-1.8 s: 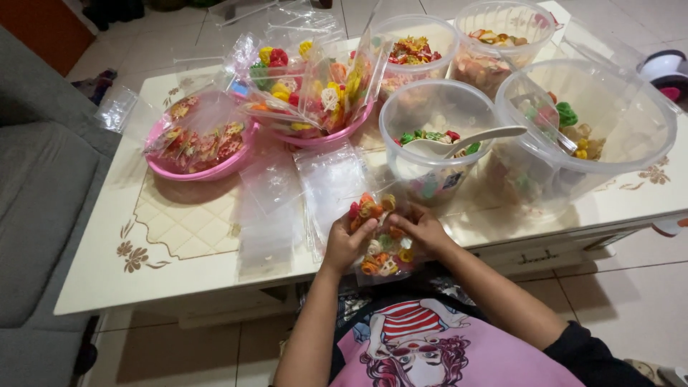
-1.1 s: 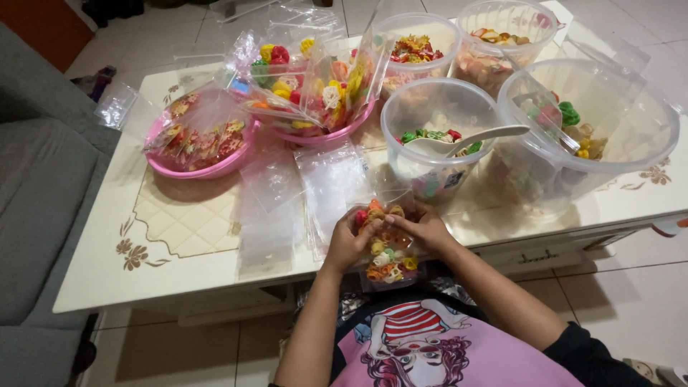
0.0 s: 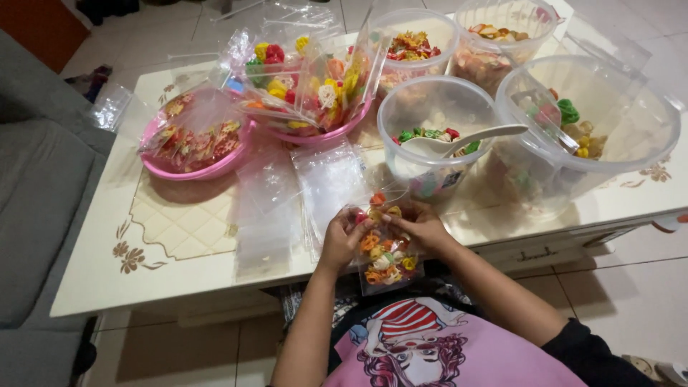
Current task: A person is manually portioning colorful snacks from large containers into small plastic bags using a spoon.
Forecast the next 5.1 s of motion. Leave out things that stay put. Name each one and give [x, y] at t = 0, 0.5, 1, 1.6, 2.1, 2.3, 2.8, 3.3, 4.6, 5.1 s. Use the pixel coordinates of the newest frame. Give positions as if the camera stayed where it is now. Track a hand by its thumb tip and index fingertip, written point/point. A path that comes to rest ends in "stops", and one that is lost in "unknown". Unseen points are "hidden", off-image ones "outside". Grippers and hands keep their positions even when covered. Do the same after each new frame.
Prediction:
clear plastic bag of colorful snacks: [384, 245] [382, 246] [382, 244] [372, 219] [367, 213] [367, 214] [368, 218] [373, 228] [374, 245] [372, 252]
left hand: [378, 223]/[370, 217] [374, 221]/[366, 220] [369, 219]/[365, 206] [377, 227]/[360, 202] [374, 236]/[357, 209] [375, 235]/[365, 216] [377, 231]/[370, 220] [375, 230]/[371, 229] [345, 223]/[362, 196] [349, 214]/[361, 203]
right hand: [382, 216]/[386, 214] [378, 221]/[386, 222] [377, 216]/[382, 210] [376, 224]/[379, 209] [376, 228]/[379, 216] [378, 230]/[380, 219] [380, 225]/[381, 220] [377, 224]/[379, 217] [377, 230]/[379, 230] [460, 136]/[465, 120]

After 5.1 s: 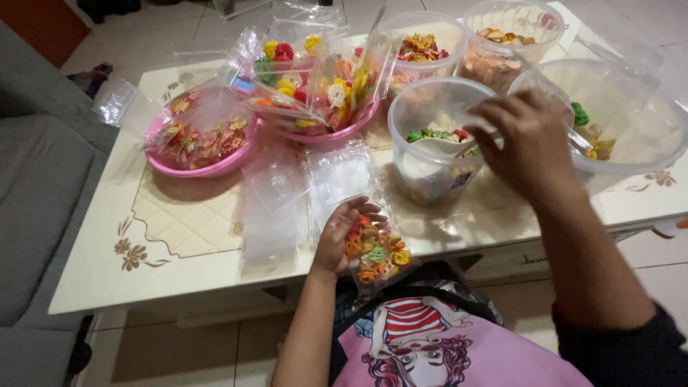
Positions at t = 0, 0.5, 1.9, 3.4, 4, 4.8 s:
clear plastic bag of colorful snacks: [377, 250] [378, 255] [398, 270] [413, 257] [418, 256] [418, 269]
white plastic spoon: [469, 143] [446, 127] [464, 131] stops
left hand: [355, 212]/[367, 201] [362, 216]/[374, 205] [397, 234]/[409, 213] [411, 241]/[411, 244] [416, 245]/[414, 241] [394, 252]/[404, 250]
right hand: [467, 134]/[472, 118] [451, 123]/[460, 121] [415, 218]/[421, 205] [425, 238]/[427, 234] [423, 243]/[418, 238] [443, 244]/[431, 233]

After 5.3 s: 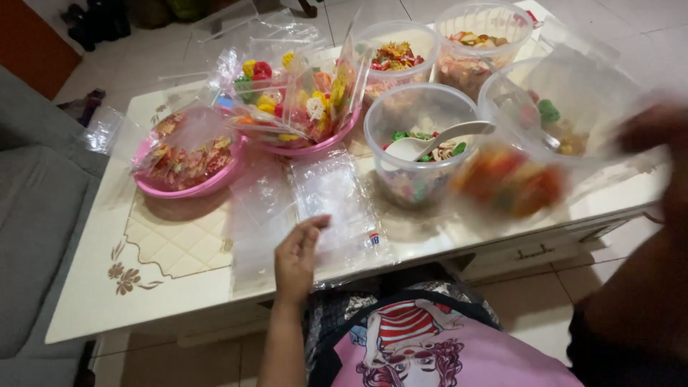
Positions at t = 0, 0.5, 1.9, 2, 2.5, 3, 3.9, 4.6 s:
clear plastic bag of colorful snacks: [511, 181] hidden [528, 110] stops
empty clear plastic bag: hidden hidden [333, 220] [333, 225] [390, 276] [398, 266] [372, 243] [324, 253]
left hand: [317, 231]/[328, 220] [324, 234]/[325, 227] [270, 258]/[280, 261] [262, 257]/[272, 258] [408, 313]/[386, 240] [409, 271]/[383, 268] [391, 254]/[373, 238] [345, 266]/[296, 229]

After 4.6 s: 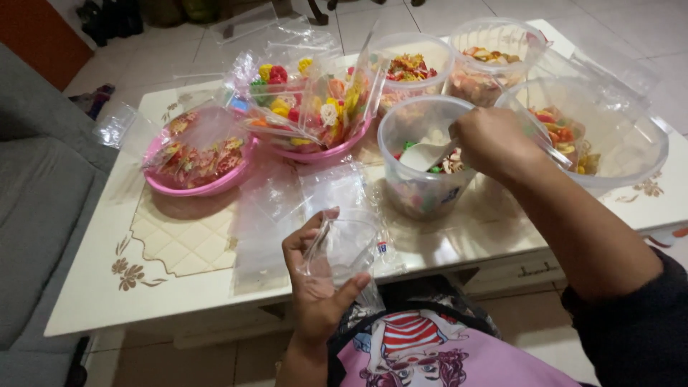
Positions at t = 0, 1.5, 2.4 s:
white plastic spoon: [445, 149] [471, 159] [493, 147]
empty clear plastic bag: [344, 258] [371, 235] [374, 233]
left hand: [364, 272]/[317, 233] [391, 244]/[355, 208] [398, 238]/[362, 204]
right hand: [471, 141]/[469, 149] [502, 157]/[500, 146] [529, 154]/[520, 139]

